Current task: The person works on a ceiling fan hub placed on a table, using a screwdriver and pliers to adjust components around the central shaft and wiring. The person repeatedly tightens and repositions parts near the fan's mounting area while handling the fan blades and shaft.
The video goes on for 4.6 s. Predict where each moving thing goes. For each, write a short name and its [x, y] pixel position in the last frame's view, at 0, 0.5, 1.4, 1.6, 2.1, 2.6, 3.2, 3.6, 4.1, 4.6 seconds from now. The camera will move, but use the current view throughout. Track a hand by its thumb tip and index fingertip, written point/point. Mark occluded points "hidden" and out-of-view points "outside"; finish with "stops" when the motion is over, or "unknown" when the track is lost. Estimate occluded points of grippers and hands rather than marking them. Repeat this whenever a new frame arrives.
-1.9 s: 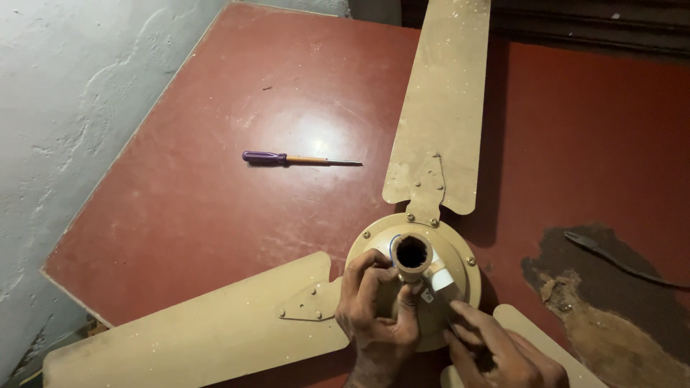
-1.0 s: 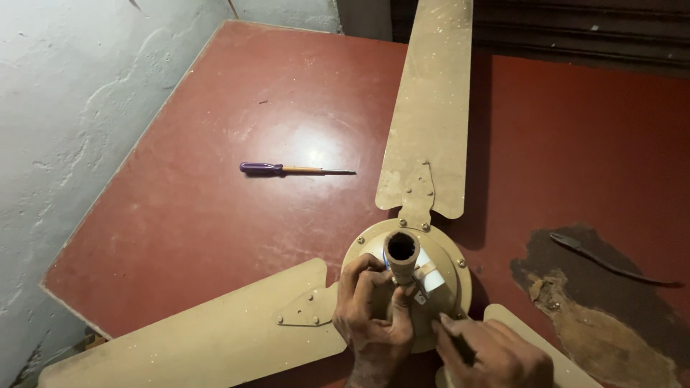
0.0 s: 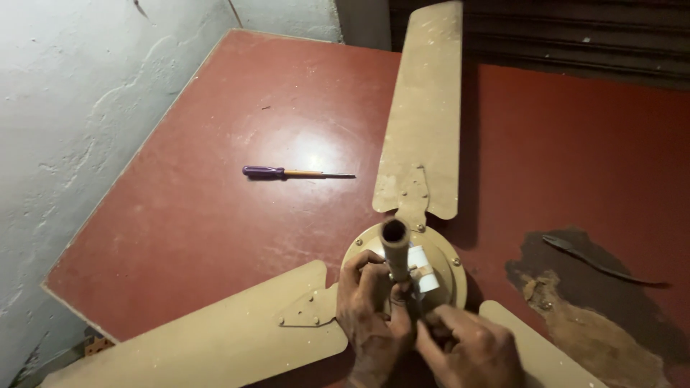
steel open-ended wrench: [433, 327] [457, 322] [449, 269] [448, 267] [439, 273] [439, 285] [442, 304] [448, 354] [427, 314] [481, 280]
right hand: [433, 339]/[425, 325] [447, 333]/[444, 312] [447, 269]/[454, 263] [436, 266]/[444, 261] [452, 264]/[440, 252] [455, 296]/[448, 282] [455, 321]/[449, 299] [441, 354]/[436, 330] [431, 357]/[434, 335] [477, 301]/[471, 279]

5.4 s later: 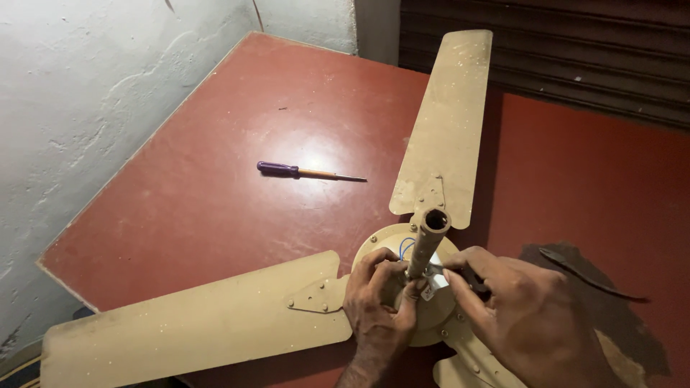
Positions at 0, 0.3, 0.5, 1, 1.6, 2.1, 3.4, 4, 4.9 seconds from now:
steel open-ended wrench: [461, 276] [458, 281] [454, 291] [451, 307] [461, 306] [458, 293] [443, 313] [466, 293] hidden
right hand: [455, 284]/[459, 261] [450, 290]/[453, 263] [444, 296]/[452, 268] [439, 320]/[444, 295] [449, 310]/[455, 289] [439, 297]/[440, 281] [440, 333]/[433, 318] [457, 297]/[462, 278] [513, 247]/[499, 237]

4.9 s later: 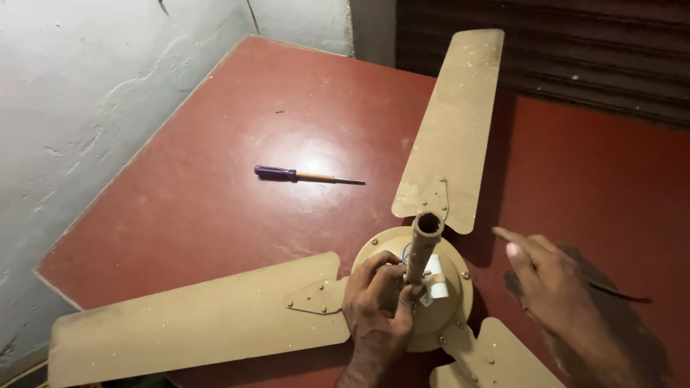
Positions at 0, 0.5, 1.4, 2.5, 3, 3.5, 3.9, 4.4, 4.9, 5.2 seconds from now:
small metal nut: hidden hidden [428, 269] [416, 266] stops
right hand: [513, 248]/[500, 238] [514, 293]/[507, 265] [432, 289]/[427, 263] [417, 274]/[415, 259] stops

